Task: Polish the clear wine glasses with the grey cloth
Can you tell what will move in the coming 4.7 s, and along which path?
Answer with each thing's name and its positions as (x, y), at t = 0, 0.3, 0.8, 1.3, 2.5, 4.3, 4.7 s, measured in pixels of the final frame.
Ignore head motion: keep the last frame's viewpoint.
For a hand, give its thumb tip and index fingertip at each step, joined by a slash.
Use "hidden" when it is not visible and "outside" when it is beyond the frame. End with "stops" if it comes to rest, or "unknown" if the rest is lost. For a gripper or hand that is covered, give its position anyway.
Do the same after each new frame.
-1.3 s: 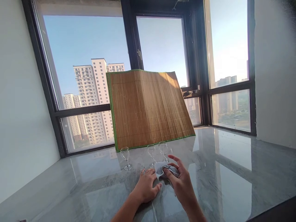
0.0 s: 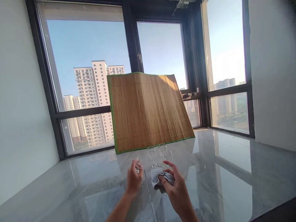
grey cloth: (161, 178) (161, 178) (167, 173) (166, 176) (165, 179) (174, 177) (183, 179)
clear wine glass: (138, 164) (152, 172) (158, 176) (158, 173) (158, 179) stops
left hand: (140, 166)/(140, 163) (152, 177)/(153, 173) (151, 180)/(158, 175) (154, 175)/(155, 170) (152, 182)/(158, 176) (164, 186)/(162, 184) (161, 188)/(160, 188)
right hand: (160, 173)/(163, 163) (161, 173)/(163, 161) (169, 169)/(174, 158) (168, 173)/(171, 161) (164, 175)/(165, 163) (175, 173)/(179, 158) (183, 171)/(188, 164)

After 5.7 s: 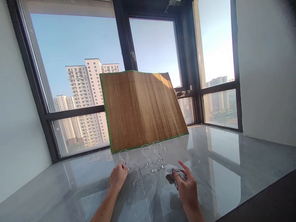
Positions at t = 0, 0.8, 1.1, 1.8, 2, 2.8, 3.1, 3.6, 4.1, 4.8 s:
clear wine glass: (152, 162) (152, 162) (151, 161) (143, 162) (131, 162) (125, 162) stops
clear wine glass: (147, 155) (147, 155) (147, 155) (147, 155) (147, 155) (147, 155) (144, 155) (135, 155) stops
left hand: (126, 168)/(125, 169) (140, 171)/(139, 167) (159, 183)/(158, 168) (155, 182)/(150, 177) (143, 178)/(138, 177) (156, 174)/(153, 163) (153, 171)/(150, 163) (147, 169)/(139, 162) (160, 171)/(159, 162) (166, 166)/(166, 161)

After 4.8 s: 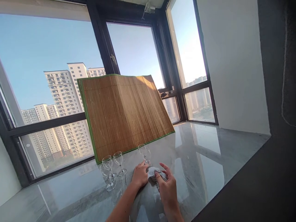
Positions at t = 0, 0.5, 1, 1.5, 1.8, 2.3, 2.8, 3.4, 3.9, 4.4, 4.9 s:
grey cloth: (156, 175) (155, 177) (155, 179) (153, 180) (144, 183) (129, 189) (141, 184) (139, 187) (142, 185) (144, 181) (144, 181)
clear wine glass: (147, 158) (130, 172) (124, 177) (124, 180) (126, 178) (129, 186) (129, 179) (134, 186) (134, 183) (128, 183) (126, 184)
clear wine glass: (143, 154) (123, 172) (114, 176) stops
left hand: (152, 170)/(152, 165) (135, 184)/(137, 184) (127, 188)/(129, 184) (125, 185)/(125, 183) (127, 182)/(130, 179) (129, 190)/(134, 191) (128, 184)/(132, 177) (127, 189)/(134, 186) (130, 187)/(134, 186) (129, 187)/(132, 180) (130, 188)/(130, 190)
right hand: (157, 170)/(160, 163) (155, 171)/(159, 165) (154, 171)/(158, 165) (151, 173)/(156, 166) (142, 177)/(147, 168) (131, 191)/(126, 178) (137, 181)/(144, 170) (139, 185)/(139, 171) (140, 176)/(145, 168) (141, 175)/(149, 169) (141, 175)/(148, 170)

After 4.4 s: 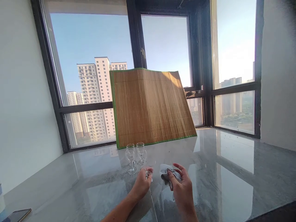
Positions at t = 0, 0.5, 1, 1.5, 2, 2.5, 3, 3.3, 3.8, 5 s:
grey cloth: (169, 174) (169, 174) (171, 174) (167, 180) (157, 185) (157, 170) (157, 172) (152, 172) (153, 170) (165, 176)
clear wine glass: (150, 172) (148, 172) (152, 168) (157, 161) (157, 160) (160, 153) stops
clear wine glass: (142, 162) (142, 162) (142, 162) (142, 162) (142, 162) (142, 163) (143, 164) (145, 167) (144, 167) (153, 176)
left hand: (150, 175)/(152, 170) (151, 177)/(150, 178) (151, 178)/(151, 172) (147, 170)/(151, 171) (143, 169)/(145, 169) (146, 171)/(147, 167) (146, 168)/(141, 164) (147, 169)/(145, 165) (142, 168)/(143, 166) (145, 174)/(152, 170)
right hand: (169, 167)/(173, 165) (168, 168)/(173, 165) (171, 167)/(175, 165) (166, 178)/(164, 171) (159, 183)/(153, 174) (161, 169)/(160, 169) (161, 168)/(157, 157) (154, 175)/(152, 157) (157, 175)/(154, 157) (166, 178)/(167, 163)

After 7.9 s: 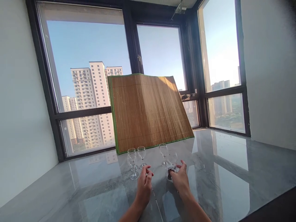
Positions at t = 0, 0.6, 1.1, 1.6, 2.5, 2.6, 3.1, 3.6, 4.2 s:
grey cloth: (172, 173) (169, 178) stops
left hand: (150, 170)/(152, 168) outside/(48, 208) outside outside outside outside outside unknown
right hand: (172, 167)/(181, 159) (165, 178)/(170, 163) stops

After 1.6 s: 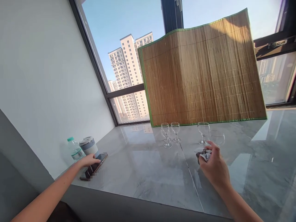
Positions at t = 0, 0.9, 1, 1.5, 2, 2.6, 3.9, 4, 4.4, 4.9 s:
clear wine glass: (166, 135) (166, 135) (166, 135) (166, 135) (166, 135) (166, 135) (166, 135) (166, 135) (167, 133) (177, 139)
left hand: (100, 161)/(97, 159) (90, 171)/(95, 158) stops
right hand: (201, 154)/(208, 141) (202, 155)/(208, 141) (202, 155)/(208, 141) (201, 155)/(208, 141) (201, 155)/(208, 142) (201, 155)/(208, 141) (203, 156)/(205, 142) (204, 158)/(205, 143) (205, 158)/(204, 143) (199, 156)/(198, 145)

